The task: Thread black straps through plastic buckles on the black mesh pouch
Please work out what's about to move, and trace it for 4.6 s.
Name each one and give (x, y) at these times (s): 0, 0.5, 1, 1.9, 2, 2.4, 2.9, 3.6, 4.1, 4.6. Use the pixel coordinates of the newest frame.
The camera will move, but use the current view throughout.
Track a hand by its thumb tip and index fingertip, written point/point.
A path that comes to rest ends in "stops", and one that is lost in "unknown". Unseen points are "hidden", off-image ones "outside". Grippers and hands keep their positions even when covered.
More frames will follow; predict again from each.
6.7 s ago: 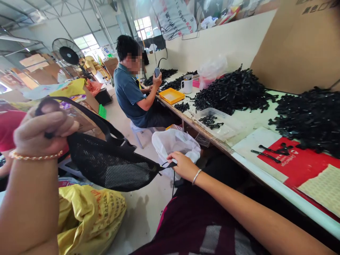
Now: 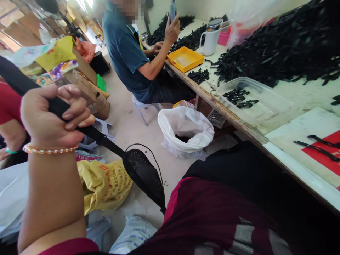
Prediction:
black mesh pouch with buckle straps: (142, 175) (181, 208) (299, 218) (314, 226) (316, 231) (328, 247) outside outside outside outside
left hand: (65, 86)/(74, 94) (195, 154)/(188, 159) (326, 253)/(293, 225) outside/(328, 239) outside/(332, 243) outside outside outside outside outside

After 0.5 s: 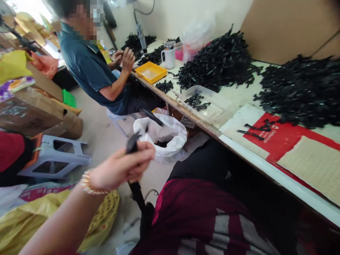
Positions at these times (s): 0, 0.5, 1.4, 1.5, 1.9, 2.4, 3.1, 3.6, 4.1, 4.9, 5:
black mesh pouch with buckle straps: (144, 211) (248, 190) (259, 193) (260, 196) (269, 206) (272, 194) (289, 211) (284, 208) (279, 194) (269, 196) (271, 197)
left hand: (154, 157)/(152, 163) (266, 211)/(247, 197) (276, 205)/(268, 200) (277, 208)/(270, 202) (278, 214)/(285, 207) (276, 196)/(276, 182) (287, 206)/(279, 188) (283, 207)/(285, 191) (278, 200)/(288, 176) (275, 199)/(277, 185) (271, 197)/(271, 183)

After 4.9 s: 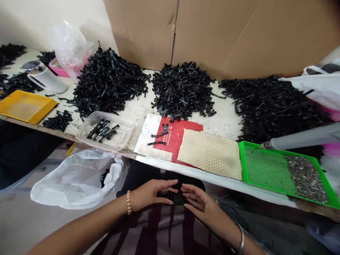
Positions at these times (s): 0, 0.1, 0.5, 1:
black mesh pouch with buckle straps: (176, 198) (178, 197) (176, 196) (158, 193)
left hand: (174, 206)/(180, 181) (173, 205)/(177, 181) (171, 201)/(168, 197) (137, 202)/(146, 198)
right hand: (185, 203)/(182, 188) (185, 205)/(182, 193) (184, 198)/(179, 196) (175, 196)/(173, 193)

